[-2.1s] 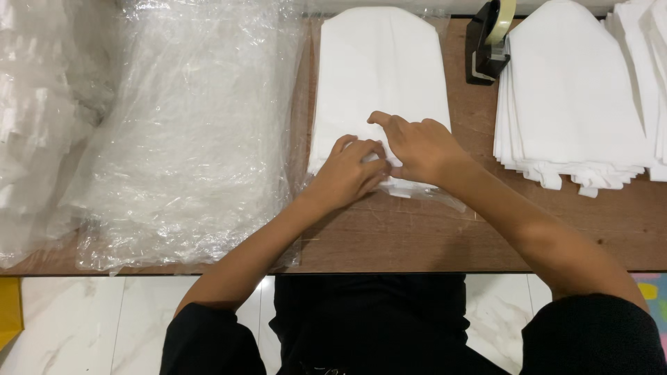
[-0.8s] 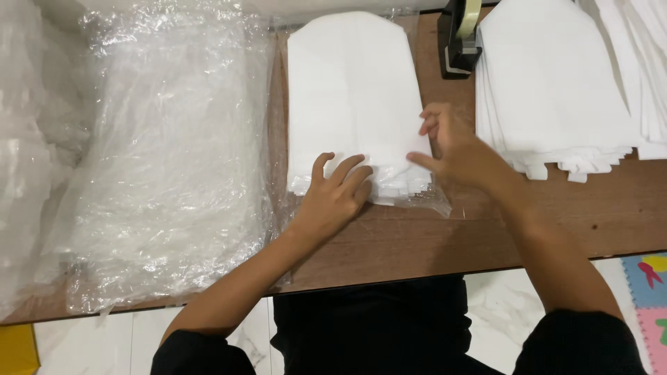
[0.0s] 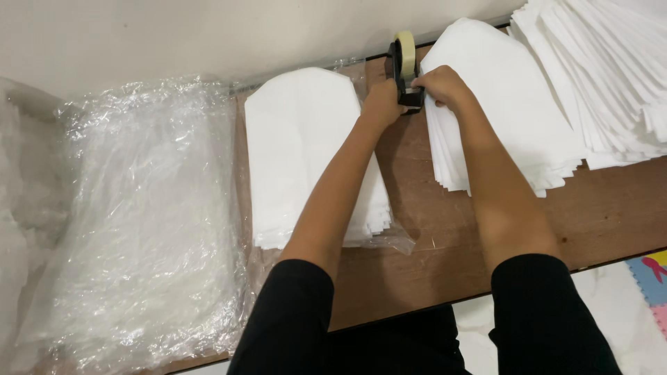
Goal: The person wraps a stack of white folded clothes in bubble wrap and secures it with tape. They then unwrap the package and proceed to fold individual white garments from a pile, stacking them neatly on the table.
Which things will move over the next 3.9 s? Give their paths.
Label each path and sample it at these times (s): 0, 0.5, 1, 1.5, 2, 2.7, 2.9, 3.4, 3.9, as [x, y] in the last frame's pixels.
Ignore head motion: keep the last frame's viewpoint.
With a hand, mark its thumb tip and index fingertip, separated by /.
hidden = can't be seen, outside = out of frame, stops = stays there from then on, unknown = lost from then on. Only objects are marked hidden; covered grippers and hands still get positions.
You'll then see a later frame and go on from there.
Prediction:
left hand: [404, 111]/[396, 97] [406, 103]/[400, 98] [401, 102]/[399, 93] [399, 102]/[398, 96] [398, 102]/[396, 95] [397, 102]/[395, 94] [397, 104]/[395, 95] [392, 102]/[393, 94] [402, 133]/[391, 112]
right hand: [414, 84]/[431, 84] [413, 76]/[425, 83] [417, 86]/[434, 87] [419, 104]/[430, 107] [418, 97]/[417, 109] [410, 99]/[407, 112] [412, 101]/[409, 110] [408, 101]/[409, 106] [409, 105]/[410, 105]

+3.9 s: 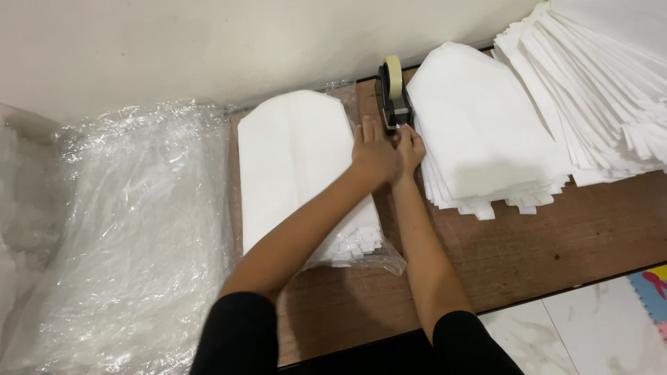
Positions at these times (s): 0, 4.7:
left hand: [394, 152]/[384, 132] outside

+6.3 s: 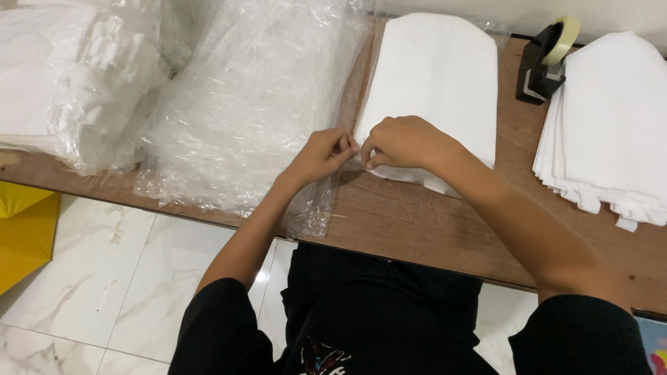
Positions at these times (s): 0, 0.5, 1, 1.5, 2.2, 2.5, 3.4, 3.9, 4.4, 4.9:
left hand: [355, 154]/[345, 154] [356, 147]/[348, 149] [354, 147]/[348, 150] [361, 161]/[358, 143] [379, 164]/[381, 156] [379, 163]/[390, 156] [391, 150]/[399, 141] [454, 111]/[461, 106] [495, 159]/[494, 154] [443, 185]/[451, 183]
right hand: [369, 166]/[369, 162] [372, 161]/[367, 160] [374, 156]/[368, 153] [376, 155]/[375, 132] [381, 144]/[386, 126] [390, 118]/[393, 118] [531, 152]/[534, 148] [563, 95]/[569, 81] [502, 164]/[500, 152] [489, 193]/[486, 188]

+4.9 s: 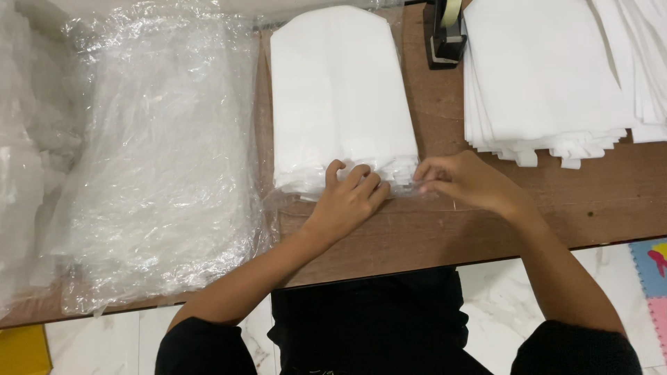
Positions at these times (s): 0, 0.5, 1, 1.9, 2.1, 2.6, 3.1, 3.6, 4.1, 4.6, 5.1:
left hand: [377, 193]/[383, 188] [333, 186]/[335, 173] [327, 200]/[327, 186] [289, 200]/[279, 172] [285, 203]/[275, 177] [370, 231]/[370, 217] [379, 211]/[374, 203] [390, 212]/[384, 205] [392, 213]/[387, 205] [394, 211]/[388, 205] [386, 203]/[382, 202]
right hand: [418, 192]/[417, 185] [416, 186]/[422, 176] [424, 173]/[421, 167] [420, 187]/[420, 161] [429, 185]/[429, 163] [426, 216]/[419, 203] [414, 226]/[395, 206] [406, 206]/[393, 203] [407, 209]/[395, 204] stops

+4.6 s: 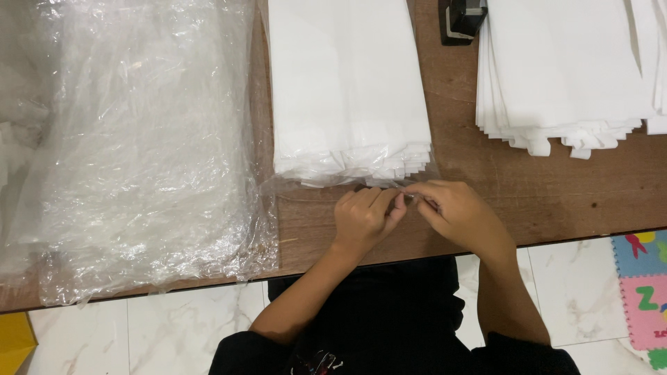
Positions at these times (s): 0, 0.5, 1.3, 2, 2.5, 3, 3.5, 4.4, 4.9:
left hand: [401, 199]/[395, 193] [393, 191]/[389, 190] [389, 195]/[385, 207] [391, 195]/[386, 209] [389, 194]/[384, 211] [390, 194]/[384, 212] [389, 193]/[383, 212] [329, 173]/[326, 155] [338, 178]/[313, 139]
right hand: [418, 201]/[404, 194] [416, 202]/[402, 196] [415, 205]/[403, 194] [403, 192]/[403, 189] [403, 192]/[405, 194] [404, 192]/[406, 197] [402, 193]/[402, 198] [431, 173]/[425, 171] [449, 178]/[431, 169]

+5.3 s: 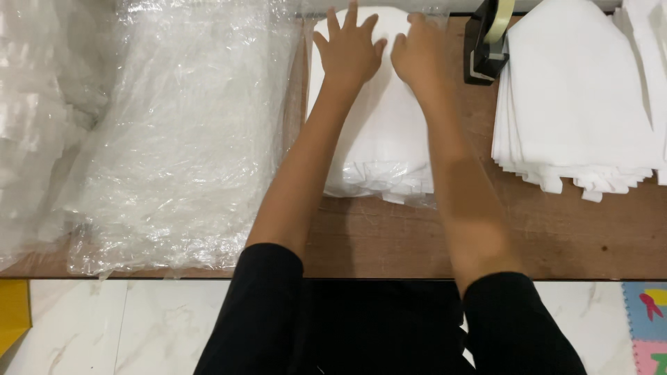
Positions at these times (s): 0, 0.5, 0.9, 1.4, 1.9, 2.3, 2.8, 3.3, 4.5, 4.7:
stack of white cloths in clear plastic bag: [377, 104] [376, 104] [377, 104] [372, 107] [381, 110] [382, 107] [396, 106] [422, 53] [141, 69] [148, 81]
pile of clear plastic bags: [190, 132] [190, 132] [190, 132] [190, 132] [216, 142] [223, 136] [246, 138] [284, 150] [318, 125] [318, 125]
left hand: [383, 40]/[375, 20] [370, 47]/[353, 28] [370, 49]/[353, 31] [340, 17]/[328, 11] [165, 104]/[122, 103] [191, 110]/[127, 104] [214, 108]/[137, 92] [257, 85]/[189, 89] [65, 121]/[83, 158] [84, 134]/[100, 173]
right hand: [406, 34]/[413, 16] [388, 43]/[413, 26] [386, 45]/[411, 28] [389, 41]/[418, 28] [426, 97]/[430, 116] [418, 96]/[419, 104] [395, 86]/[395, 79] [523, 18]/[528, 24] [180, 53]/[197, 70] [174, 59]/[206, 62]

